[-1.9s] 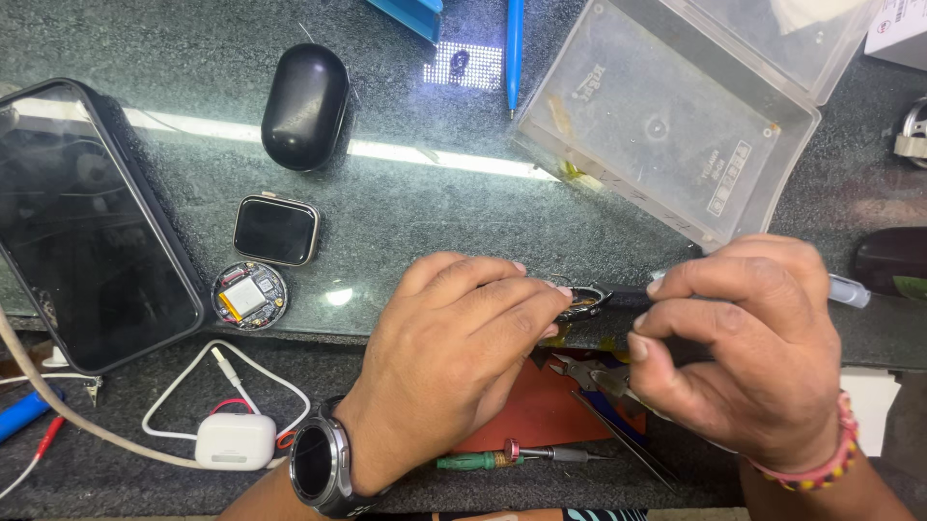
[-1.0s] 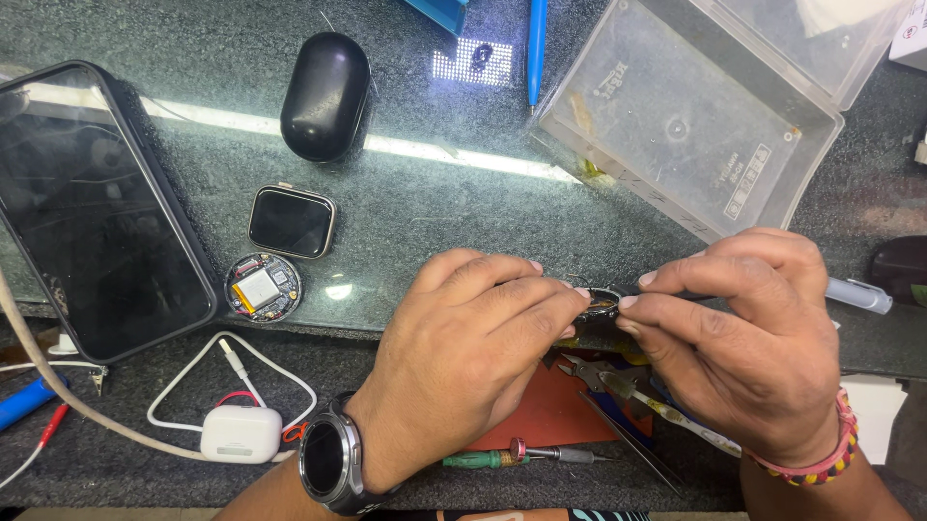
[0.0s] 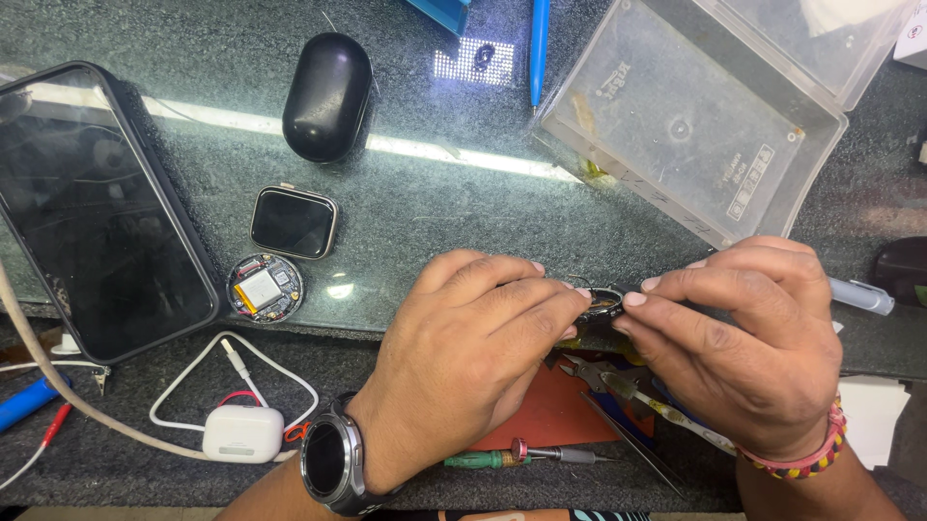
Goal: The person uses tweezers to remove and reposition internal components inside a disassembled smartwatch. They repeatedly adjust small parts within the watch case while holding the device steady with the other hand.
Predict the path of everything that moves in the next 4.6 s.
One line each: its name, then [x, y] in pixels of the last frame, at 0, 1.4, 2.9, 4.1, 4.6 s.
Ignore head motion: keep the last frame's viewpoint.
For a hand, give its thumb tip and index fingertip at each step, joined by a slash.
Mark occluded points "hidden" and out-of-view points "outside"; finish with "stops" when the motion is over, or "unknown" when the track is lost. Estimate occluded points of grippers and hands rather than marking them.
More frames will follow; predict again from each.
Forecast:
clear plastic hinged box: [688, 124] [688, 124] [667, 110] stops
right hand: [617, 321]/[637, 303] [624, 321]/[649, 310] [720, 264]/[739, 264] [620, 336]/[647, 311] [618, 334]/[645, 309]

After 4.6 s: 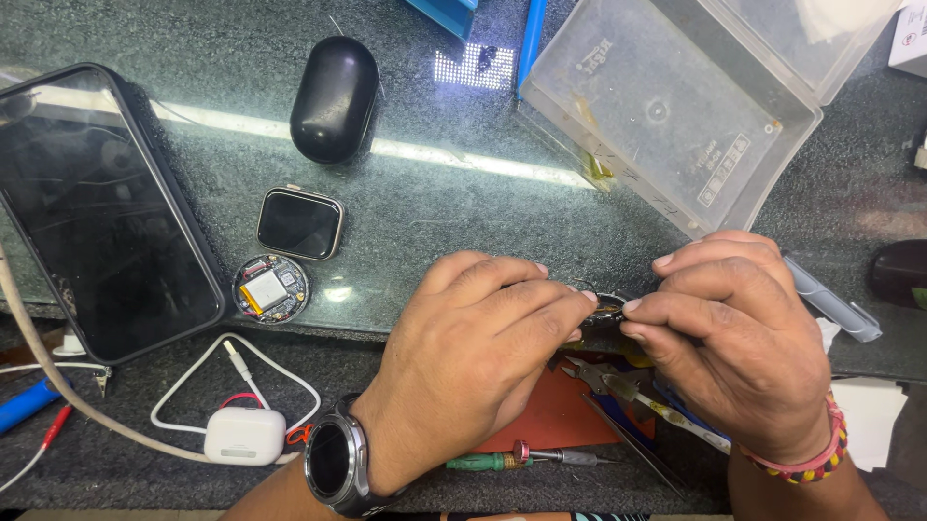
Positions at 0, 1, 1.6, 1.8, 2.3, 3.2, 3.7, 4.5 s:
right hand: [615, 331]/[640, 306] [616, 326]/[637, 304] [619, 316]/[642, 305] [617, 318]/[636, 308] [613, 322]/[631, 310] [608, 322]/[635, 312] [606, 318]/[621, 312] [621, 313]/[629, 304]

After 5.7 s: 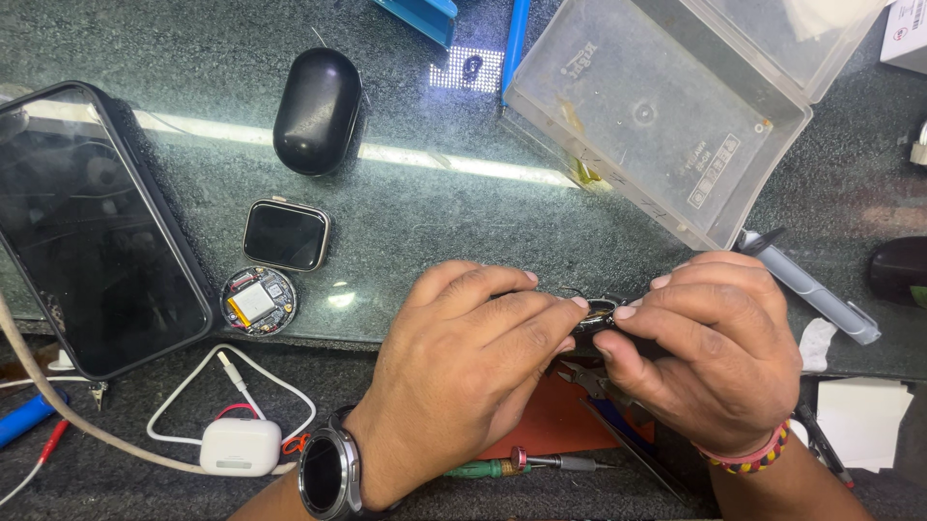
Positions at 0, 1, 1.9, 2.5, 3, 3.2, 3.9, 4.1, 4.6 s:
right hand: [590, 333]/[632, 315] [599, 336]/[634, 318] [598, 334]/[613, 310] [603, 326]/[611, 305] [601, 321]/[620, 300] [599, 321]/[622, 302] [600, 329]/[629, 306] [602, 325]/[631, 310] [597, 327]/[622, 314]

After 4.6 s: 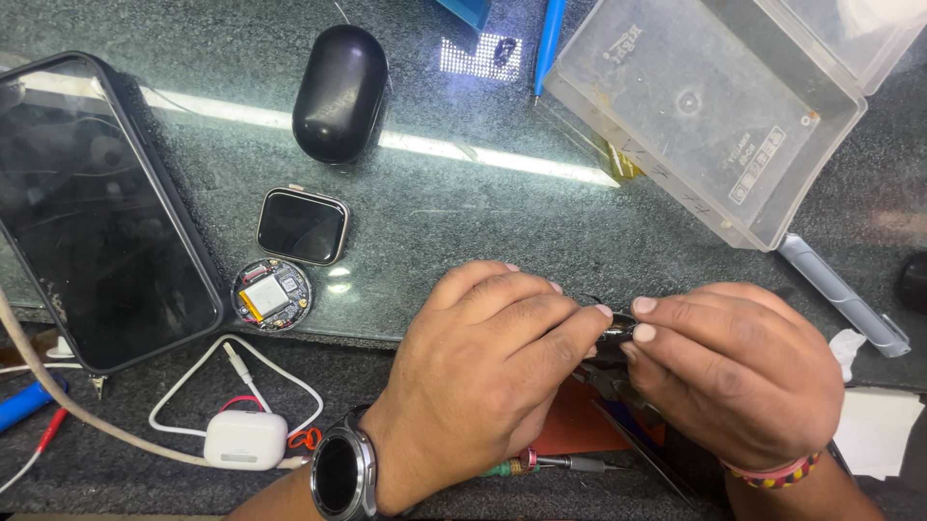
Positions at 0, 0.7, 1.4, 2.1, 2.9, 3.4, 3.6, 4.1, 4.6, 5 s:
open round smartwatch with black strap: [613, 329] [637, 368] [637, 371] [636, 373] [631, 371] [622, 370] [623, 371] [621, 371] [622, 370] [611, 367]
left hand: [576, 358]/[604, 310] [613, 414]/[643, 378] [623, 415]/[659, 331] [627, 431]/[654, 324] [625, 403]/[653, 329] [622, 398]/[638, 328] [622, 401]/[646, 336] [623, 397]/[643, 332] [620, 396]/[640, 336] [616, 396]/[640, 325]
right hand: [618, 336]/[647, 324] [642, 402]/[680, 304] [646, 402]/[675, 326] [641, 415]/[669, 324] [633, 399]/[661, 327] [621, 394]/[651, 320] [626, 391]/[658, 324] [624, 390]/[649, 324] stops

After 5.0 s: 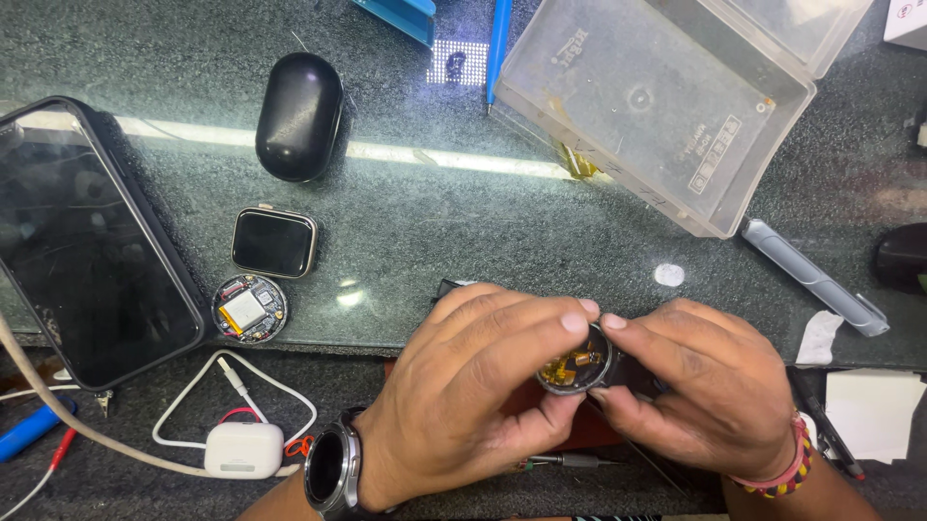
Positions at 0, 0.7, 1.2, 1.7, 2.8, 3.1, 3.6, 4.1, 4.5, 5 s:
open round smartwatch with black strap: [574, 362] [583, 362] [587, 351] [596, 339] [589, 326] [587, 326] [585, 323] [586, 322] [580, 322] [575, 317]
metal tweezers: hidden [651, 460] [631, 439] [655, 440] [790, 196] [759, 163] [758, 163] [752, 213] [695, 206] [752, 364]
left hand: [579, 390]/[580, 319] [576, 394]/[585, 324] [574, 375]/[598, 325] [577, 368]/[595, 336] [574, 360]/[603, 325] [564, 375]/[598, 329] [578, 361]/[602, 323] [574, 365]/[596, 325] [572, 363]/[588, 322] [564, 355]/[588, 313]
right hand: [596, 381]/[613, 317] [609, 386]/[635, 317] [635, 473]/[638, 431] [674, 484]/[663, 447] [733, 203]/[777, 183] [681, 160]/[718, 150] [684, 156]/[710, 149] [724, 168]/[694, 132] [676, 176]/[613, 116] [710, 297]/[660, 225]

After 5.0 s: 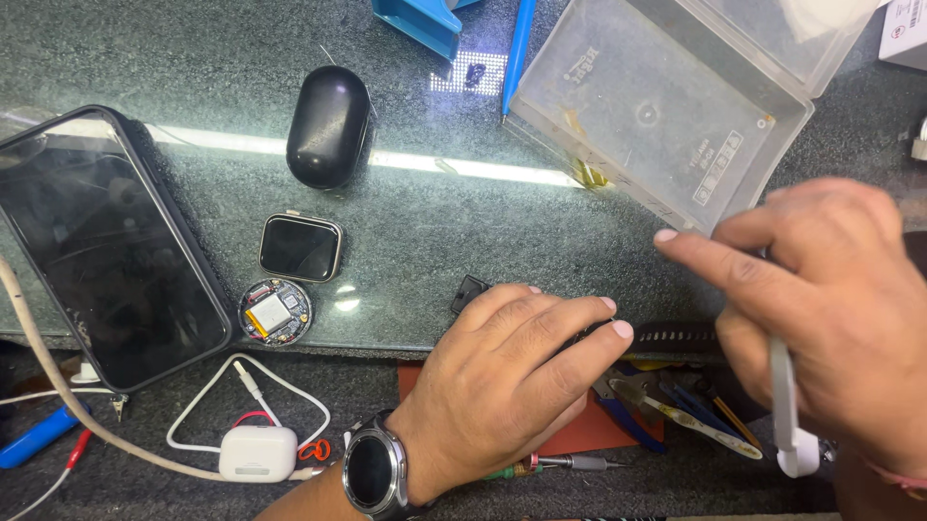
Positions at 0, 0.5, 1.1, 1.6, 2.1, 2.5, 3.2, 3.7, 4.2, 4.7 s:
open round smartwatch with black strap: [601, 330] [601, 334] [607, 332] [604, 331] [599, 329] [605, 325] [619, 341] [615, 357] stops
metal tweezers: [781, 376] [717, 185] [676, 178] [793, 195] [706, 331] [789, 362] [681, 462] [643, 427] [603, 396] [658, 479]
left hand: [589, 367]/[615, 327] [589, 379]/[621, 328] [593, 376]/[627, 328] [592, 377]/[626, 326] [592, 376]/[627, 325] [597, 373]/[632, 321] [599, 371]/[631, 321] [606, 380]/[627, 327] [606, 381]/[627, 326] [598, 380]/[617, 326]
right hand: [730, 310]/[682, 241] [691, 178]/[663, 135] [663, 181]/[622, 134] [719, 180]/[688, 141] [662, 299]/[648, 266] [721, 304]/[717, 273] [643, 434]/[650, 406] [619, 397]/[631, 390] [591, 398]/[606, 391] [631, 433]/[643, 418]

